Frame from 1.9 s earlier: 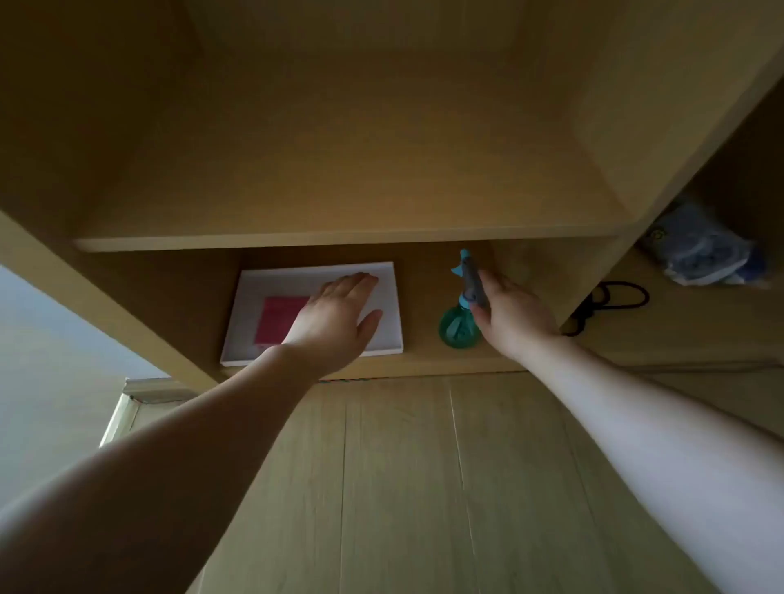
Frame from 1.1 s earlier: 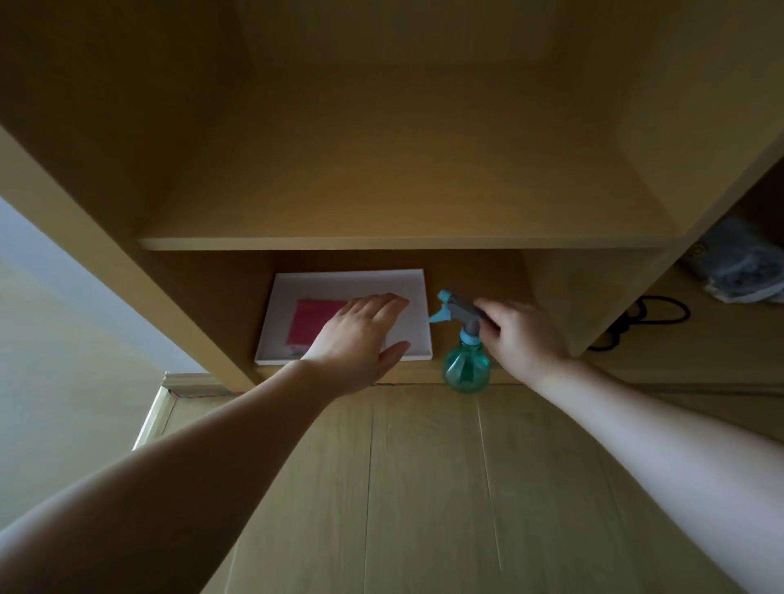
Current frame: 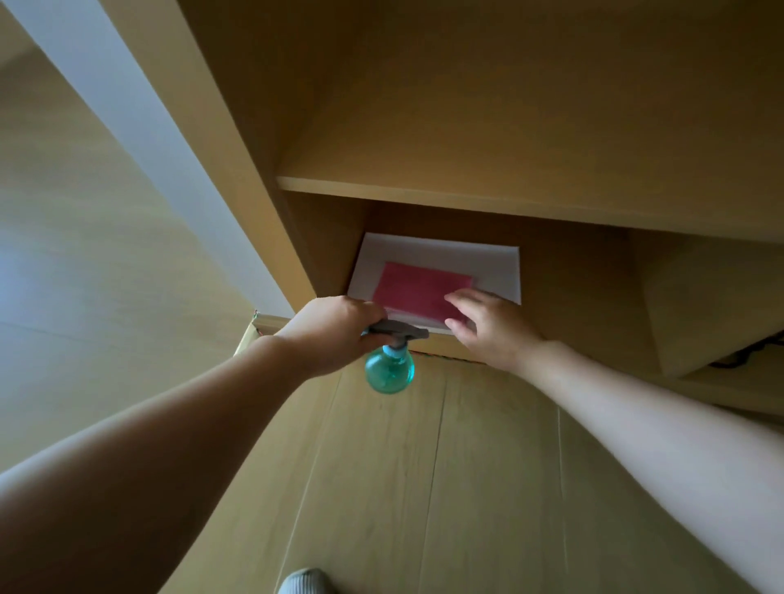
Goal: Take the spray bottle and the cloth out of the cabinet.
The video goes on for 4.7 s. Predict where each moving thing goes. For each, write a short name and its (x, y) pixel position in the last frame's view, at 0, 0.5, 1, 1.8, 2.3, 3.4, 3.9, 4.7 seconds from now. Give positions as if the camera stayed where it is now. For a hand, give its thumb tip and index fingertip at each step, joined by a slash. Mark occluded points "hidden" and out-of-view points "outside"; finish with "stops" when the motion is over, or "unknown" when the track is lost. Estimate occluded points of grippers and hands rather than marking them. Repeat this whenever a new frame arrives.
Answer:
teal spray bottle: (392, 360) (352, 363) (344, 361) (386, 361) (495, 333) hidden hidden hidden
pink cloth: (423, 291) (423, 291) (411, 287) (398, 300) (553, 217) hidden hidden hidden
left hand: (398, 330)/(383, 322) (355, 337)/(346, 333) (346, 338)/(340, 333) (397, 340)/(389, 338) (504, 305)/(504, 283) unknown
right hand: (448, 315)/(446, 289) (413, 312)/(418, 281) (409, 310)/(418, 284) (441, 298)/(423, 283) (535, 249)/(508, 215) unknown

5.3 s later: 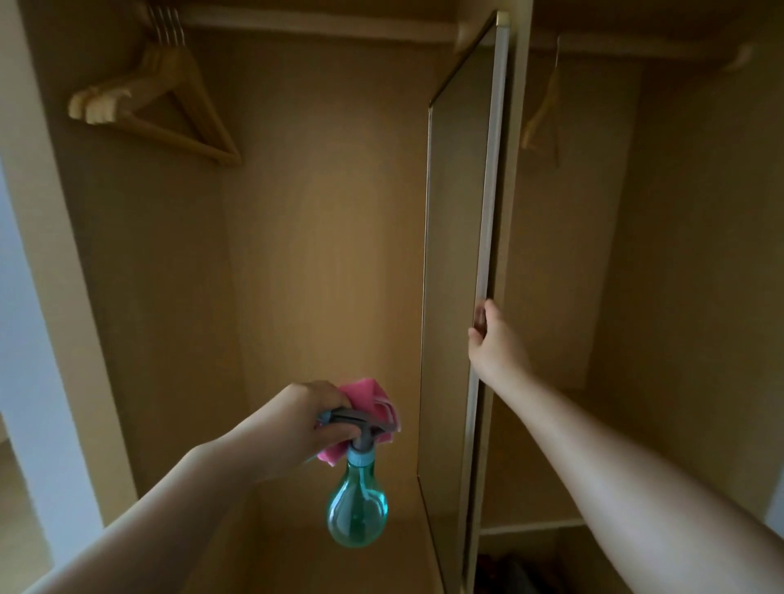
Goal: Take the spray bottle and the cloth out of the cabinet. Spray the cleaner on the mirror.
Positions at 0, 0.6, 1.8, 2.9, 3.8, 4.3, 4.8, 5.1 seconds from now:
teal spray bottle: (359, 487) (360, 534) outside (643, 540) (713, 575) (778, 560) outside outside
pink cloth: (361, 412) (374, 448) (522, 517) (610, 452) (672, 483) (683, 470) (675, 473) (726, 486)
full-length framed mirror: (458, 306) (474, 333) (531, 341) (519, 309) (596, 345) stops
left hand: (356, 435)/(358, 431) (366, 469)/(365, 466) (509, 546)/(513, 543) (613, 472)/(602, 462) (689, 509)/(674, 501) (698, 464)/(698, 467) (709, 460)/(674, 462) (752, 424)/(720, 459)
right hand: (472, 328)/(486, 296) (510, 365)/(526, 323) (627, 360)/(623, 332) (612, 330)/(609, 301) (697, 519)/(695, 503) (743, 454)/(754, 469) outside/(705, 470) (771, 436)/(720, 413)

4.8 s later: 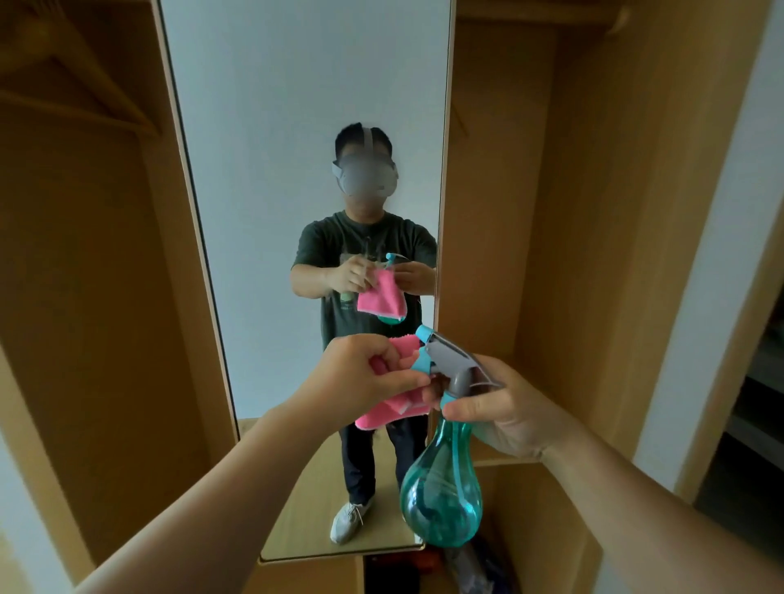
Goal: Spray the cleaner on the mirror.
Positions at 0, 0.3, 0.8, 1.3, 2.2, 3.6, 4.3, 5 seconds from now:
teal spray bottle: (448, 456) (454, 437) (433, 433) (435, 341) (314, 213) (433, 279) (439, 347) (439, 405)
pink cloth: (396, 388) (387, 388) (381, 381) (338, 322) (113, 217) (168, 302) (193, 365) (199, 392)
left hand: (426, 378)/(397, 380) (406, 337)/(401, 370) (385, 367)/(378, 380) (332, 322)/(331, 289) (107, 210)/(97, 168) (149, 297)/(163, 263) (173, 355)/(186, 331) (180, 383)/(193, 362)
right hand: (437, 412)/(421, 386) (439, 351)/(415, 335) (428, 331)/(400, 331) (409, 255)/(388, 263) (263, 138)/(271, 161) (401, 204)/(413, 217) (407, 274)/(418, 287) (412, 335)/(414, 357)

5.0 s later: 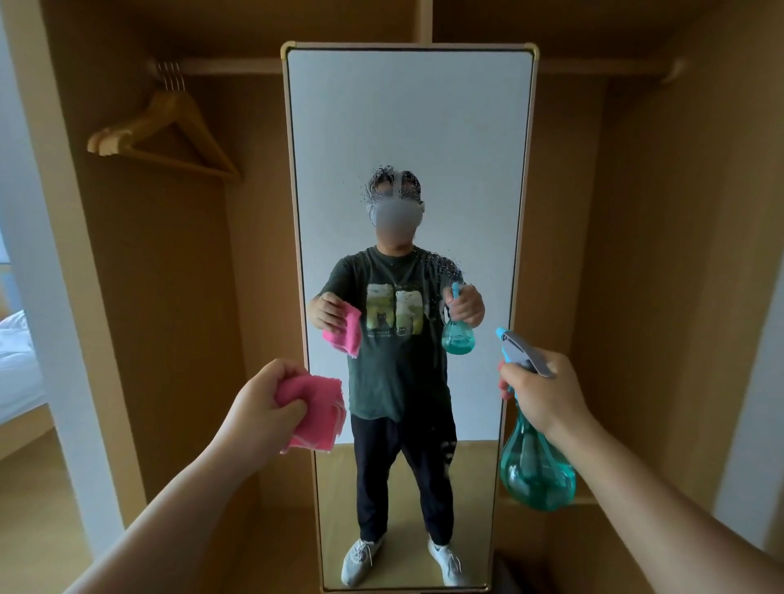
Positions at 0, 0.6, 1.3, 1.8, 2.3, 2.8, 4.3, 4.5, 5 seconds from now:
teal spray bottle: (535, 434) (513, 446) (494, 436) (453, 443) (436, 450) (425, 524) outside outside outside
pink cloth: (312, 412) (304, 424) (299, 427) (258, 438) (251, 453) (249, 483) (316, 521) (318, 540) (316, 565)
left hand: (295, 403)/(309, 384) (290, 414)/(302, 396) (286, 416)/(298, 397) (246, 429)/(254, 403) (238, 442)/(249, 417) (236, 473)/(247, 447) (299, 514)/(316, 490) (302, 531)/(318, 509) (300, 558)/(319, 533)
right hand: (504, 365)/(506, 386) (481, 387)/(481, 391) (462, 378)/(460, 380) (420, 377)/(422, 387) (404, 389)/(406, 392) (387, 460)/(391, 464) (491, 542)/(491, 542) (491, 563)/(491, 561) (485, 575)/(486, 588)

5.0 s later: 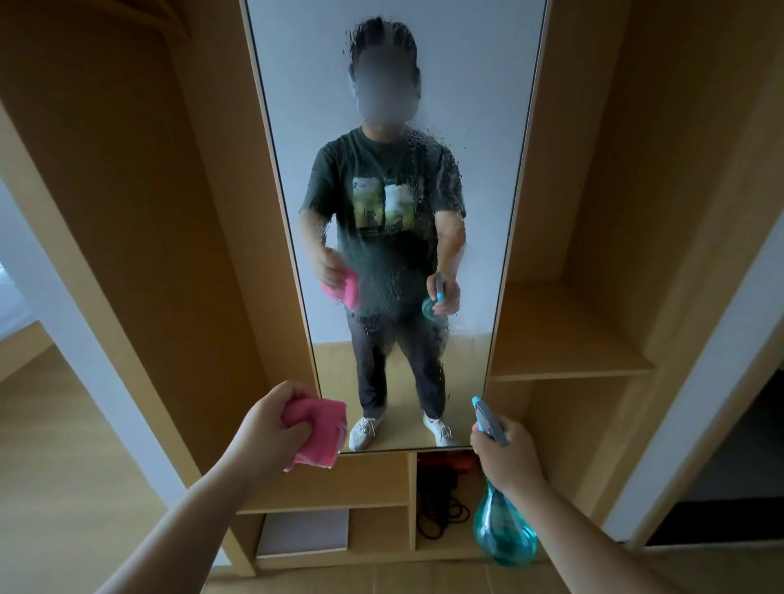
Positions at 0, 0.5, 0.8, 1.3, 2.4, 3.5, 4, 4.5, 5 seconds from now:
teal spray bottle: (501, 497) (476, 501) (470, 508) (433, 504) (435, 561) (509, 558) (499, 524) (495, 433) (662, 398)
pink cloth: (317, 431) (299, 441) (288, 446) (267, 457) (296, 487) (375, 463) (377, 454) (432, 438) (577, 415)
left hand: (302, 426)/(318, 405) (287, 438)/(298, 415) (278, 440)/(288, 418) (255, 456)/(266, 430) (281, 491)/(301, 463) (359, 463)/(378, 443) (365, 447)/(383, 428) (469, 403)/(470, 389) (616, 385)/(613, 385)
right hand: (476, 433)/(476, 443) (446, 445)/(448, 452) (435, 448)/(444, 457) (401, 454)/(406, 455) (410, 510)/(411, 510) (479, 496)/(477, 491) (476, 468)/(466, 455) (474, 365)/(483, 382) (602, 317)/(589, 318)

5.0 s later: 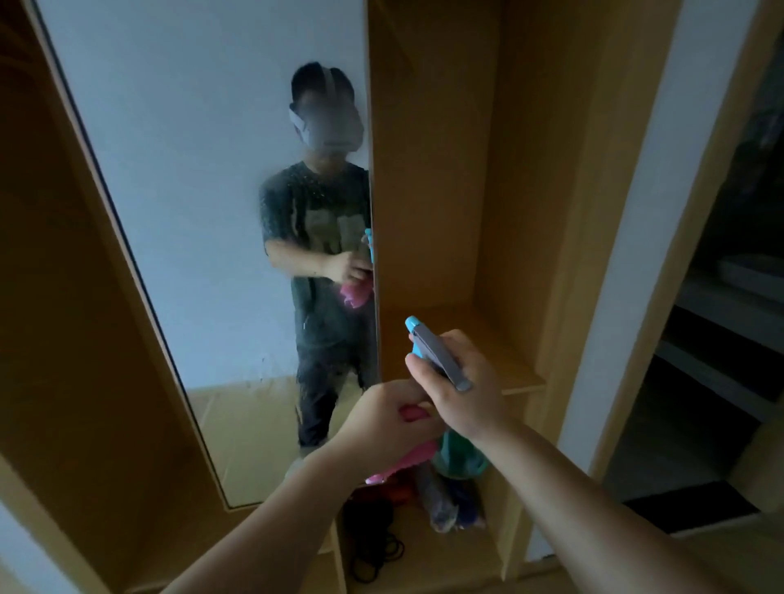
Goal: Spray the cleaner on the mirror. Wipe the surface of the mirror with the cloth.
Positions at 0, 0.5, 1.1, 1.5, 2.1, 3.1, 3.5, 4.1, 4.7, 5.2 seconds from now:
teal spray bottle: (457, 431) (472, 380) (482, 332) (470, 337) (467, 344) (471, 342) (471, 342) (471, 342) hidden hidden
pink cloth: (410, 451) (433, 415) (445, 383) (452, 372) (452, 368) (458, 310) (368, 360) (246, 389) (256, 219) (260, 135)
left hand: (445, 417)/(443, 417) (467, 375)/(456, 380) (456, 360)/(443, 341) (454, 355)/(450, 347) (452, 352)/(448, 344) (453, 285)/(453, 280) (339, 302)/(351, 319) (203, 306)/(216, 311) (203, 158)/(211, 160) (205, 37)/(220, 73)
right hand: (412, 355)/(409, 356) (455, 366)/(450, 337) (476, 323)/(476, 310) (466, 330)/(467, 323) (463, 336)/(465, 331) (468, 311)/(458, 282) (368, 322)/(360, 321) (246, 310)/(233, 326) (289, 171)/(279, 175) (295, 73)/(283, 67)

